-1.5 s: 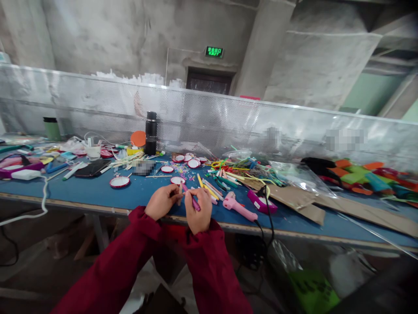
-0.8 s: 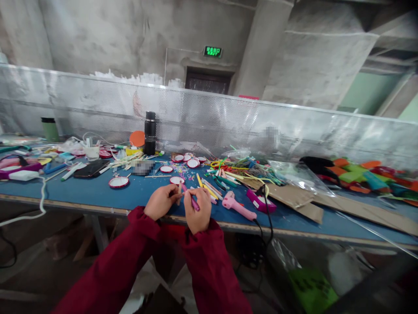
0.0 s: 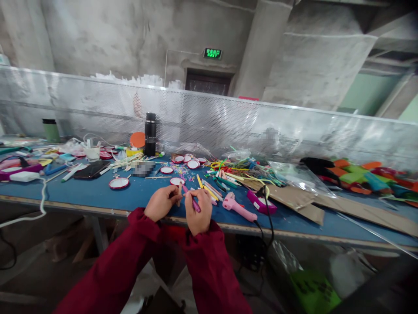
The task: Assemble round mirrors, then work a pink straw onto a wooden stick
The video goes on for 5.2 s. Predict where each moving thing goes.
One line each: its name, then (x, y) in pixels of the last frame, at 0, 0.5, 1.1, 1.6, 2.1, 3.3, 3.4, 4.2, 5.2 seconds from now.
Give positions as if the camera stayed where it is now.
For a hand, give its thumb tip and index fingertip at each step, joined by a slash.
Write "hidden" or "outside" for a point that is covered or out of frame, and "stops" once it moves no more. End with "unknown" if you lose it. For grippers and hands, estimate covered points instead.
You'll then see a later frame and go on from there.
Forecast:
left hand: (182, 194)/(177, 201) (182, 195)/(179, 201) (182, 196)/(183, 195) (182, 193)/(180, 200) stops
right hand: (189, 193)/(188, 198) (191, 191)/(190, 191) (192, 192)/(190, 190) (193, 193)/(193, 192) (191, 194)/(190, 199) (194, 192)/(192, 196) stops

